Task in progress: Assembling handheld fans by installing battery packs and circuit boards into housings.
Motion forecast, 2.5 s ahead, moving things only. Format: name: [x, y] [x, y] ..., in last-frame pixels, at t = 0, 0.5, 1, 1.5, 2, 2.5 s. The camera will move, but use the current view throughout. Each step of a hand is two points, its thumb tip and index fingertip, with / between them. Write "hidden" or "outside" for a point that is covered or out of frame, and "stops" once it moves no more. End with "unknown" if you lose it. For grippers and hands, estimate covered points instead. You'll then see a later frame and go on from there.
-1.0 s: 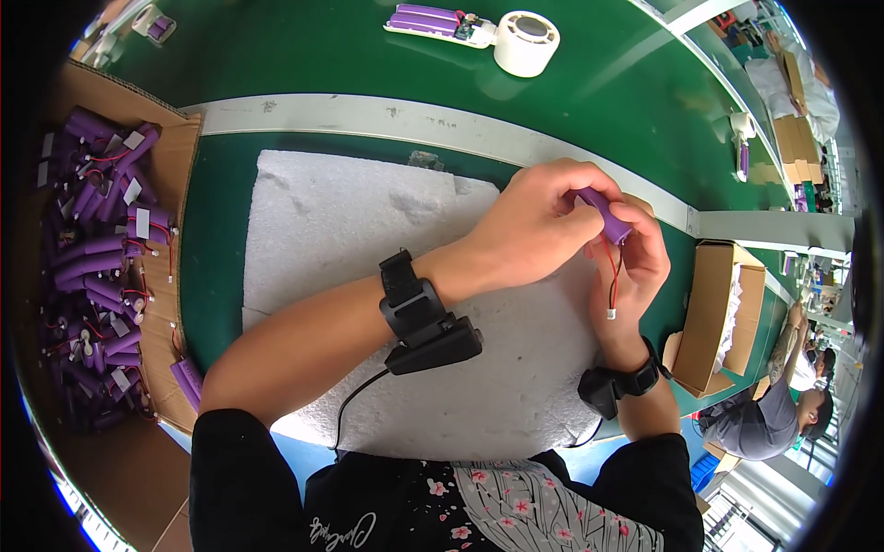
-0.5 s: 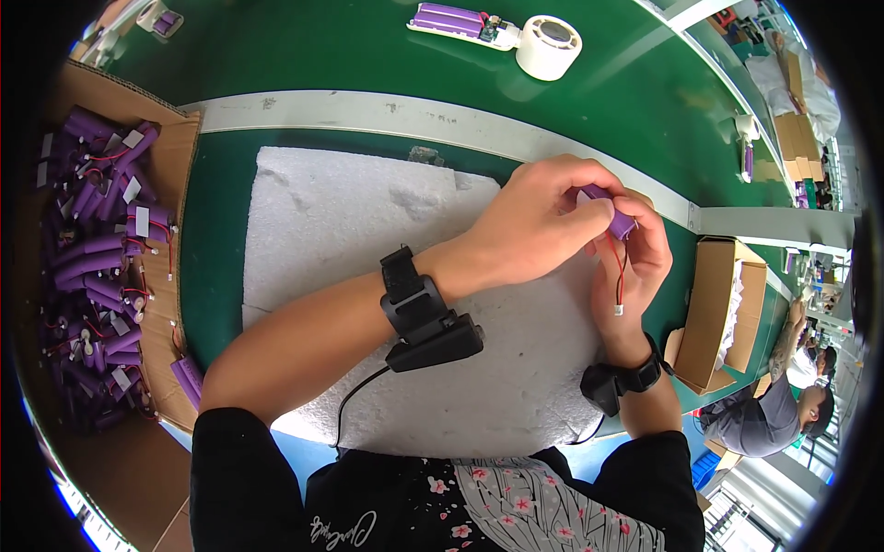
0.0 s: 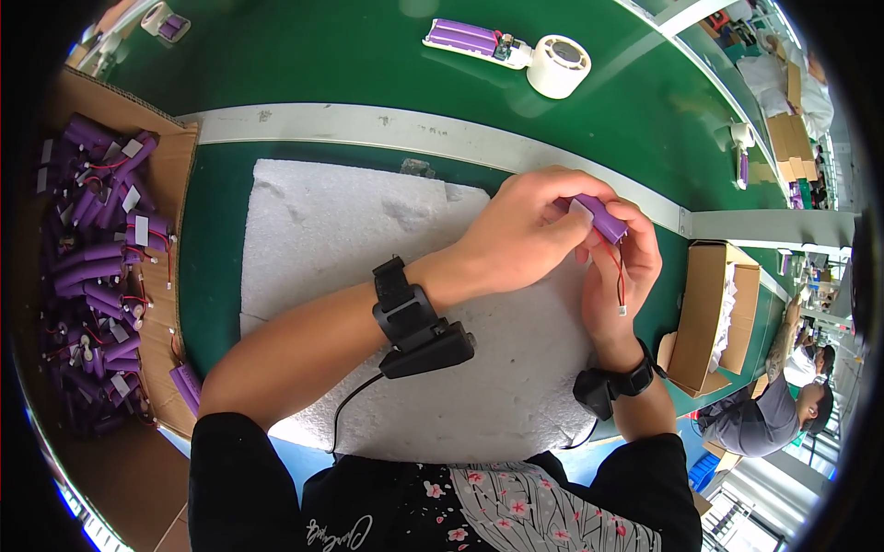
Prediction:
purple battery pack with wire lead: [599, 218] [599, 215] [590, 219] [579, 223] [562, 227] [573, 224]
left hand: [590, 220]/[609, 205] [590, 217]/[607, 203] [577, 219]/[601, 205] [568, 218]/[593, 208] [553, 221]/[576, 208] [562, 221]/[582, 203]
right hand: [592, 233]/[607, 202] [587, 233]/[603, 204] [583, 236]/[596, 206] [571, 241]/[584, 214] [548, 251]/[564, 220] [556, 236]/[578, 206]

